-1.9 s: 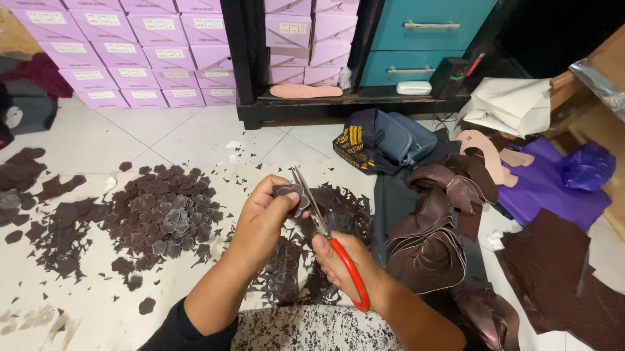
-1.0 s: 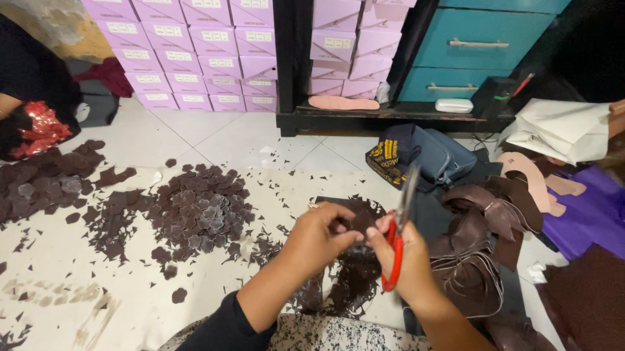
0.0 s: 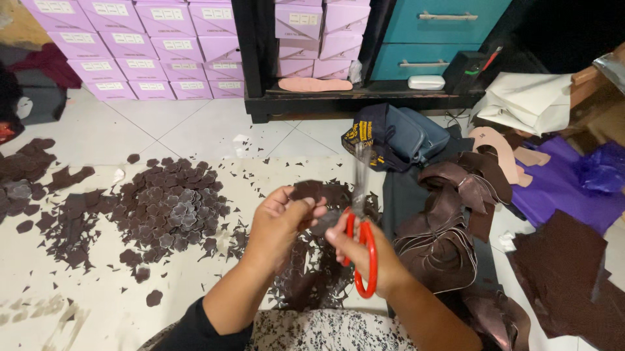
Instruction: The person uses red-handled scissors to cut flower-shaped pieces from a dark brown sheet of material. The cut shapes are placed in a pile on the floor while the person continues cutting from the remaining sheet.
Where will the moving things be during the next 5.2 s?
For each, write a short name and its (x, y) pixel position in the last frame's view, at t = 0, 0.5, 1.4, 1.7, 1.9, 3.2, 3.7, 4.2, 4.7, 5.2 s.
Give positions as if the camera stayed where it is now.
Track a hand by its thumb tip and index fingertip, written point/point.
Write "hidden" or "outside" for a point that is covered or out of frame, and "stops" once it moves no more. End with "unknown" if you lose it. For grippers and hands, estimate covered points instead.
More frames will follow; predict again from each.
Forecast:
red-handled scissors: (359, 219) (330, 241) (337, 241) (337, 241) (338, 242) (339, 240) (338, 237) stops
left hand: (307, 200)/(311, 195) (298, 192)/(301, 196) (300, 192)/(302, 199) (300, 193)/(301, 198) (299, 190)/(300, 188) (310, 200)/(308, 198) (309, 200)/(305, 198) (305, 194)/(304, 194) (307, 197)/(306, 198) (309, 198)/(309, 197)
right hand: (331, 233)/(337, 235) (312, 254)/(320, 257) (323, 242)/(332, 260) (325, 243)/(334, 262) (324, 244)/(331, 261) (328, 239)/(322, 252) (326, 238)/(328, 258) (324, 238)/(330, 260) (326, 240)/(329, 255) (326, 235)/(321, 247)

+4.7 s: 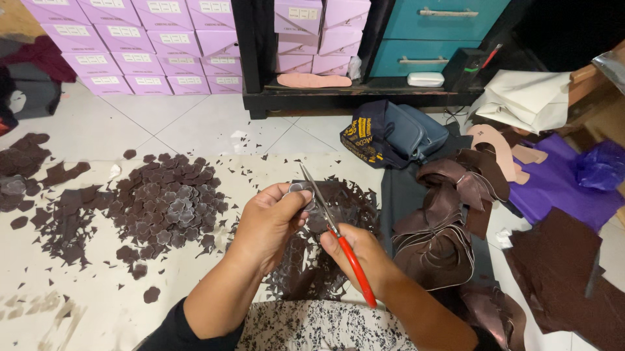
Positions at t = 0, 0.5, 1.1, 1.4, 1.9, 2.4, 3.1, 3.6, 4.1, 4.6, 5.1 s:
left hand: (306, 193)/(304, 194) (308, 194)/(308, 193) (307, 193)/(308, 196) (304, 193)/(305, 192) (305, 192)/(308, 194) (306, 198)/(311, 198) (298, 193)/(301, 197) (295, 190)/(293, 198) (301, 196)/(299, 193) (304, 199)/(299, 197) (307, 197)/(298, 200)

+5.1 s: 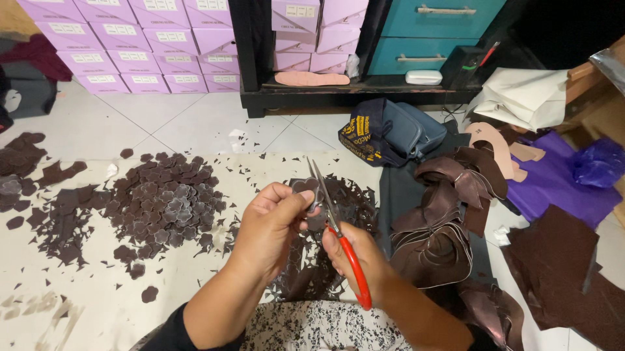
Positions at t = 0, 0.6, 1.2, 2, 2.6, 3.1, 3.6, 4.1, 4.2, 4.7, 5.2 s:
red-handled scissors: (339, 233) (340, 230) (352, 228) (352, 234) (345, 229) (366, 191) (399, 196) (377, 205) (386, 202) (348, 234) (352, 229)
dark brown strip with flower outlines: hidden hidden hidden (295, 256) (296, 250) (317, 165) (343, 188) (293, 195) (292, 203) (318, 238) (290, 220)
left hand: (305, 194)/(297, 197) (306, 192)/(299, 197) (254, 190)/(253, 196) (308, 270)/(309, 262) (309, 259)/(312, 258) (315, 166)/(314, 161) (323, 191)/(329, 175) (310, 204)/(320, 213) (310, 216)/(316, 221) (330, 251)/(332, 223) (292, 193)/(299, 195)
right hand: (328, 235)/(323, 249) (328, 228)/(323, 247) (338, 228)/(357, 248) (336, 241)/(363, 250) (331, 237)/(356, 244) (355, 188)/(345, 204) (361, 207)/(372, 208) (345, 225)/(358, 220) (350, 221)/(363, 215) (340, 242)/(339, 221) (331, 248)/(339, 243)

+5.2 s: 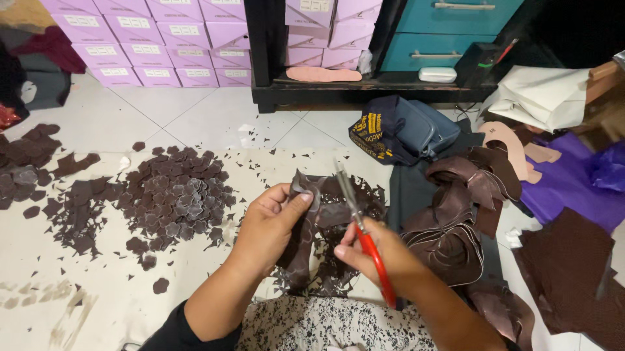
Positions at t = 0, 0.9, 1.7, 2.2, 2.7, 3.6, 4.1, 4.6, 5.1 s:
red-handled scissors: (362, 232) (345, 244) (346, 242) (349, 205) (353, 211) (354, 220) (356, 215) (359, 215) (352, 221)
dark brown strip with flower outlines: (302, 223) (306, 237) (307, 236) (316, 185) (318, 189) (307, 198) (324, 188) (302, 175) (287, 181)
left hand: (305, 196)/(311, 198) (311, 208)/(317, 210) (312, 208)/(321, 207) (329, 166)/(335, 170) (328, 171)/(334, 175) (321, 177)/(327, 180) (323, 175)/(296, 184) (332, 189)/(344, 186) (319, 176)/(325, 184)
right hand: (341, 251)/(349, 246) (328, 257)/(333, 259) (333, 247)/(333, 257) (336, 207)/(336, 222) (340, 213)/(336, 221) (340, 220)/(349, 237) (337, 214)/(358, 230) (348, 210)/(345, 233) (341, 219)/(338, 238)

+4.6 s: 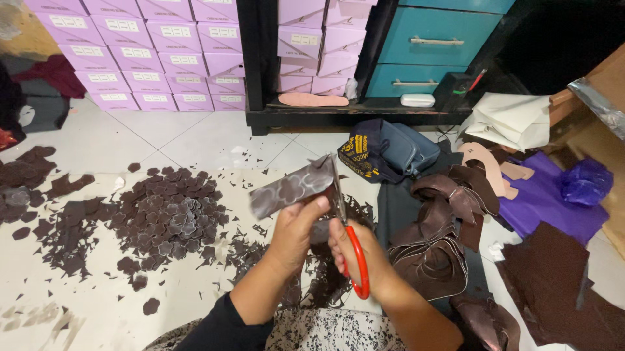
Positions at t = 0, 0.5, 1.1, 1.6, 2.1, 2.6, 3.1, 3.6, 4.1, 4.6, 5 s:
red-handled scissors: (346, 225) (339, 232) (344, 232) (327, 240) (332, 240) (338, 239) (340, 241) (340, 243) (342, 242) (348, 235) (345, 233)
dark brown strip with flower outlines: (293, 189) (279, 195) (280, 195) (278, 184) (273, 185) (276, 188) (273, 186) (277, 189) (276, 184) (290, 196) (295, 208)
left hand: (320, 201)/(331, 199) (308, 189)/(314, 197) (309, 190)/(315, 197) (295, 190)/(290, 188) (300, 193)/(286, 226) (309, 198)/(309, 206) (304, 200)/(307, 208) (307, 204)/(302, 215) (306, 198)/(302, 212) (321, 198)/(324, 208) (323, 199)/(328, 224)
right hand: (336, 221)/(333, 243) (329, 229)/(327, 249) (335, 229)/(336, 252) (323, 234)/(318, 265) (327, 235)/(317, 261) (331, 239)/(326, 258) (331, 240)/(331, 258) (330, 246)/(328, 258) (331, 245)/(331, 257) (344, 236)/(335, 251) (339, 233)/(329, 249)

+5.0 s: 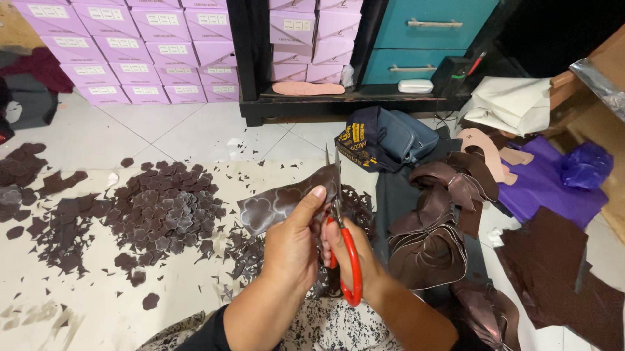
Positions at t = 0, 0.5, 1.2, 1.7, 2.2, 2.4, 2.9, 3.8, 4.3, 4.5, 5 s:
red-handled scissors: (341, 224) (339, 225) (338, 229) (337, 228) (337, 229) stops
dark brown strip with flower outlines: (288, 200) (286, 202) (264, 183) (263, 175) (262, 168) (262, 165) (276, 155) (297, 152) (307, 154) stops
left hand: (317, 190)/(323, 216) (314, 194)/(319, 218) (297, 182)/(299, 187) (306, 185)/(299, 209) (306, 189)/(307, 190) (303, 187)/(299, 179) (302, 189)/(301, 173) (298, 183)/(295, 150) (304, 190)/(300, 151) stops
right hand: (334, 224)/(324, 241) (330, 222)/(323, 242) (327, 227)/(322, 245) (326, 227)/(329, 247) (326, 227)/(330, 247) (326, 227)/(333, 250) (325, 229)/(329, 249) (320, 239)/(318, 252) (325, 236)/(321, 252) (327, 234)/(322, 252) (327, 234)/(327, 251)

